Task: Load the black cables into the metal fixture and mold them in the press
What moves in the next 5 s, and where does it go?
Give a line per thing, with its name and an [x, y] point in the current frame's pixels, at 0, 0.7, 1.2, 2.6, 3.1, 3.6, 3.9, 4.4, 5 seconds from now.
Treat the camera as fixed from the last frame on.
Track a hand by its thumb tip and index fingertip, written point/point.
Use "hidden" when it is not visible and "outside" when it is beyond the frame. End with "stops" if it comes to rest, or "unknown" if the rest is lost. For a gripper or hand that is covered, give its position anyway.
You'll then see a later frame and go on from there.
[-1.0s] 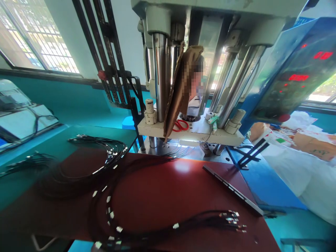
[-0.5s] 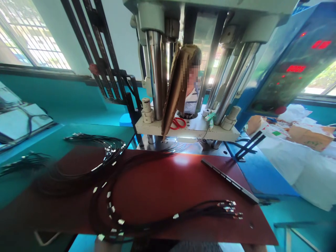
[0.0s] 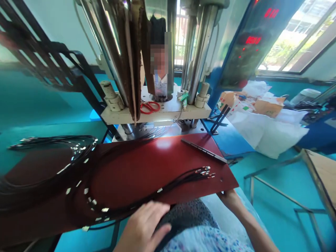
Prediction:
black cable bundle with metal connectors: [165, 188] [176, 175] [167, 167] [172, 167] [105, 192] [153, 180] [172, 174] [178, 169] [179, 170]
left hand: [173, 212]/[175, 197] [185, 169]/[181, 168] [178, 158]/[176, 159] [178, 153]/[178, 156] [116, 151]/[123, 153] [170, 156]/[169, 156] [187, 155]/[186, 161] [193, 159]/[190, 159] [192, 157]/[188, 160]
right hand: [217, 187]/[215, 180] [201, 183]/[197, 186] [184, 152]/[187, 162] [183, 139]/[181, 136] [108, 134]/[134, 140] [150, 129]/[147, 123] [171, 144]/[166, 141] [190, 150]/[183, 150] [194, 154]/[192, 158]

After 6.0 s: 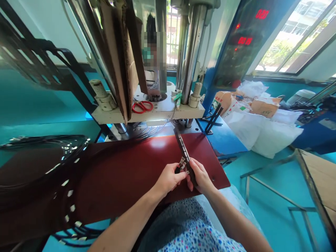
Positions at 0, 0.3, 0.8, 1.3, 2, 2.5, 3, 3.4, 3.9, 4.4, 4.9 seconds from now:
black cable bundle with metal connectors: [173, 178] [173, 177] [166, 176] [166, 180] [169, 180] [164, 177] [170, 181] [170, 177] [167, 177] [169, 179] [163, 177]
metal fixture bar: [186, 157] [184, 159] [183, 157] [183, 158] [180, 159] [179, 160] [184, 157] [185, 157] [178, 159] [175, 158] [176, 159]
left hand: [188, 172]/[184, 174] [186, 173]/[183, 176] [180, 163]/[180, 168] [179, 166]/[178, 169] [183, 168]/[182, 173] [177, 160]/[175, 165] [184, 173]/[179, 171] [180, 164]/[179, 168] [182, 164]/[176, 171] [182, 164]/[180, 170] [175, 160]/[171, 162]
right hand: [189, 160]/[181, 161] [187, 162]/[181, 161] [189, 161]/[183, 158] [189, 163]/[183, 159] [186, 165]/[181, 161] [187, 164]/[182, 160] [192, 166]/[188, 161] [193, 166]/[189, 161] [189, 166]/[184, 161] [185, 167]/[181, 162] [189, 166]/[184, 161]

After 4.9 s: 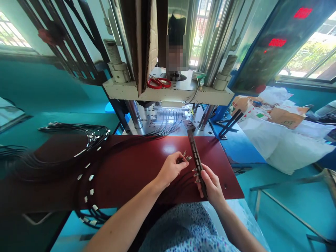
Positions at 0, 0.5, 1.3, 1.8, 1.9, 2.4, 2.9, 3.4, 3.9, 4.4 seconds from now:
black cable bundle with metal connectors: [176, 176] [179, 181] [176, 180] [175, 181] [175, 181] [173, 181] [174, 180] [172, 181] stops
metal fixture bar: [197, 162] [196, 164] [194, 164] [192, 164] [192, 164] [193, 165] [192, 166] stops
left hand: [189, 161]/[184, 163] [194, 165]/[195, 169] [182, 153]/[184, 160] [189, 159]/[188, 164] [189, 159]/[188, 164] [174, 149]/[175, 155] [185, 157]/[182, 161] [171, 146]/[172, 150] [182, 154]/[176, 163] [181, 157]/[178, 163]
right hand: [202, 170]/[197, 164] [202, 171]/[196, 165] [200, 172]/[193, 165] [198, 172]/[192, 166] [197, 173]/[191, 166] [198, 173]/[192, 166] [197, 173]/[191, 167] [197, 173]/[192, 165] stops

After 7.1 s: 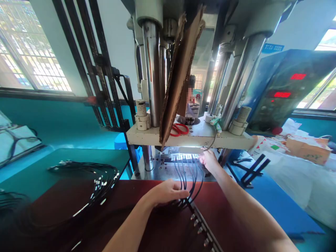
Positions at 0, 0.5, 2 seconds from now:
black cable bundle with metal connectors: [184, 190] [194, 223] outside
metal fixture bar: hidden [192, 187] [252, 229]
left hand: [190, 193]/[178, 199] [206, 215]/[210, 218] outside

